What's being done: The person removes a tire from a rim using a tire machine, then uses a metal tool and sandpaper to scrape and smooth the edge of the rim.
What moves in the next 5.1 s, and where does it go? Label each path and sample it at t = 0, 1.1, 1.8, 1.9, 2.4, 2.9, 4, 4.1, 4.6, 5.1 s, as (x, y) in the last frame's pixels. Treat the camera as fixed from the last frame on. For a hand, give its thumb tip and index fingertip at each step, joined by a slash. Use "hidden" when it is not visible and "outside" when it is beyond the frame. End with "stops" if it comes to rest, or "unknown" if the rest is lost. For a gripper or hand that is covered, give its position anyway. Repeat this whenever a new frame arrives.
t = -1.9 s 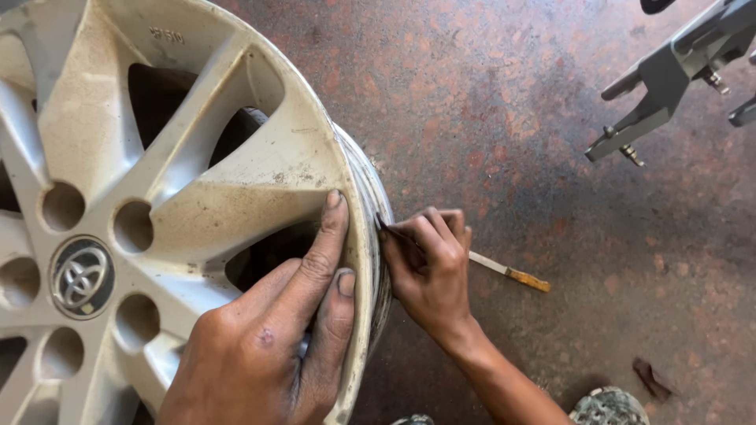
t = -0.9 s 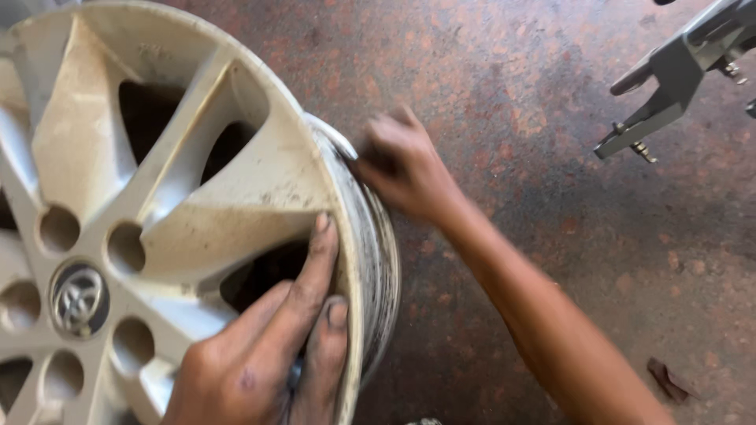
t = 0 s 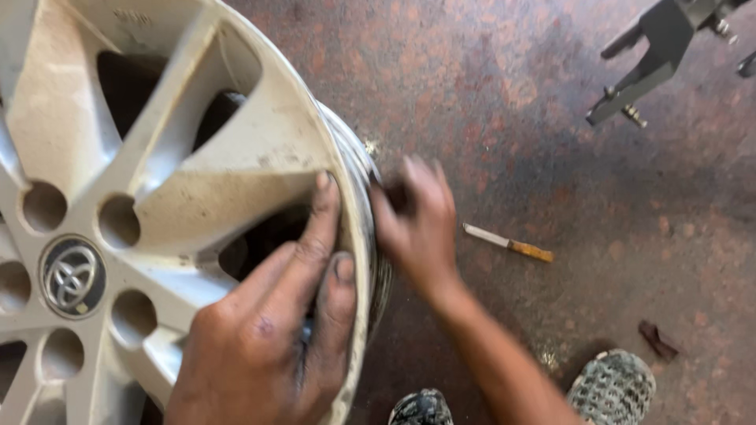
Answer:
silver Toyota alloy wheel rim: (147, 230) (143, 242) (146, 247) (141, 245) (143, 240) (142, 225) (143, 236) (138, 241) (143, 248) (146, 244)
folded maroon sandpaper with green backing: (390, 195) (363, 132) (380, 165) (405, 259) (384, 160) (387, 164) (407, 271) (404, 216) (401, 209) (379, 157)
left hand: (343, 277)/(326, 189) (348, 266)/(330, 175) (353, 262)/(336, 167) (357, 260)/(338, 164) (356, 265)/(337, 174) (349, 268)/(338, 184) (355, 268)/(342, 176) (353, 270)/(339, 178) (351, 267)/(336, 176) (352, 264)/(341, 172)
right hand: (375, 182)/(389, 184) (360, 162)/(377, 156) (378, 184)/(392, 187) (379, 177)/(396, 176) (368, 157)/(384, 146) (365, 167)/(381, 147) (388, 215)/(404, 201) (385, 203)/(398, 201) (385, 194)/(389, 199) (366, 166)/(370, 160)

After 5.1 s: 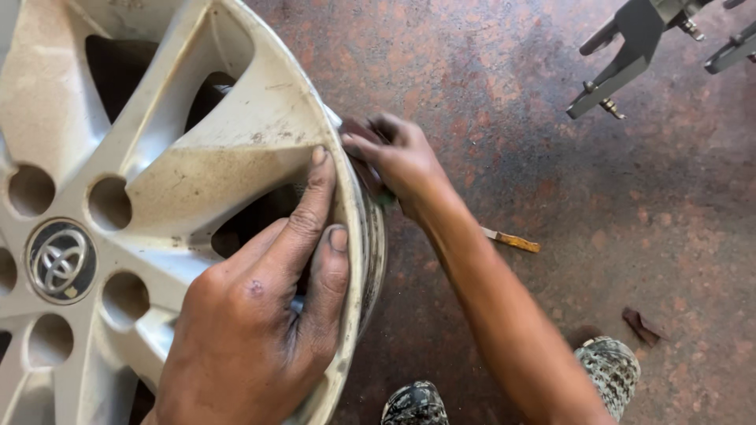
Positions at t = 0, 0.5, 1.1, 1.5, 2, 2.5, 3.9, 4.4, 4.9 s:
silver Toyota alloy wheel rim: (137, 215) (132, 208) (132, 209) (134, 209) (134, 206) (139, 235) (125, 224) (65, 267) (75, 285)
folded maroon sandpaper with green backing: (366, 148) (378, 150) (360, 124) (347, 116) (379, 165) (381, 178) (472, 253) (367, 161) (413, 206)
left hand: (341, 238)/(329, 149) (344, 241)/(327, 149) (340, 251)/(323, 162) (341, 250)/(327, 163) (337, 245)/(326, 160) (343, 235)/(328, 147) outside unknown
right hand: (354, 156)/(358, 152) (354, 143)/(363, 145) (349, 139)/(358, 139) (338, 136)/(348, 131) (351, 144)/(366, 146) (372, 202)/(380, 203) (483, 289)/(477, 271) (354, 173)/(327, 124) (420, 140)/(418, 144)

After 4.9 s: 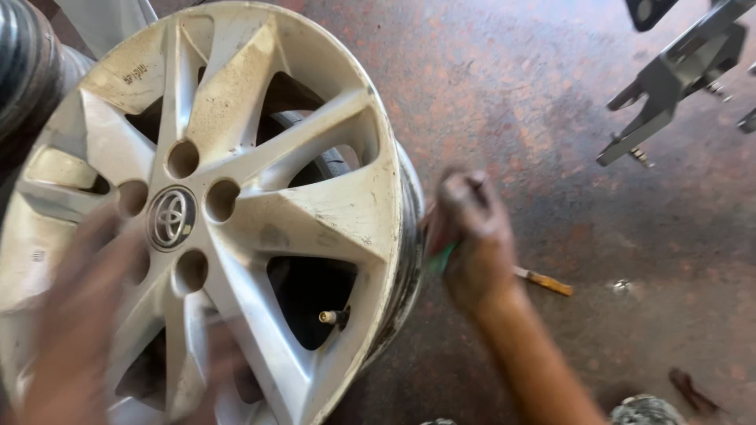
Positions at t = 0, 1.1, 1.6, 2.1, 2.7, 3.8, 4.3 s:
silver Toyota alloy wheel rim: (195, 218) (235, 183) (234, 183) (236, 179) (232, 185) (237, 179) (240, 185)
folded maroon sandpaper with green backing: (442, 230) (431, 235) (421, 198) (420, 197) (404, 161) (443, 266) (443, 247)
left hand: (327, 263)/(149, 117) (411, 276)/(352, 184) (408, 292)/(360, 201) (419, 283)/(369, 191) (408, 297)/(364, 206) (409, 269)/(363, 192) (411, 265)/(358, 183)
right hand: (452, 171)/(450, 175) (411, 207)/(423, 198) (400, 186)/(410, 187) (410, 211)/(423, 198) (398, 188)/(409, 189) (464, 297)/(451, 250) (425, 252)/(437, 234)

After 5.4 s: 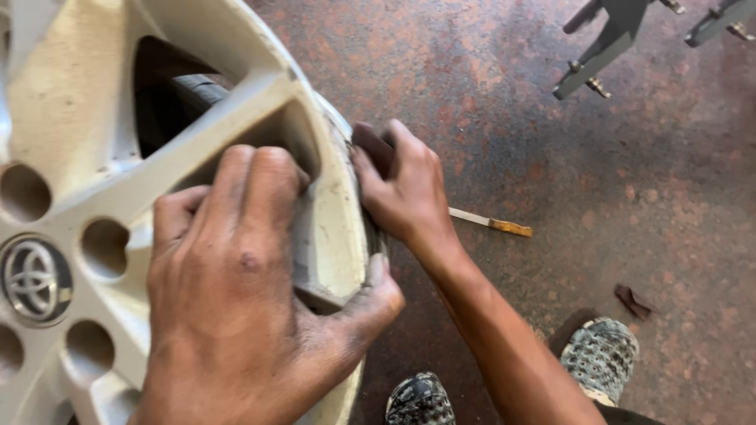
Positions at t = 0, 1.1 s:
folded maroon sandpaper with green backing: (373, 146) (381, 164)
right hand: (364, 178)/(382, 172) (360, 161)/(373, 156)

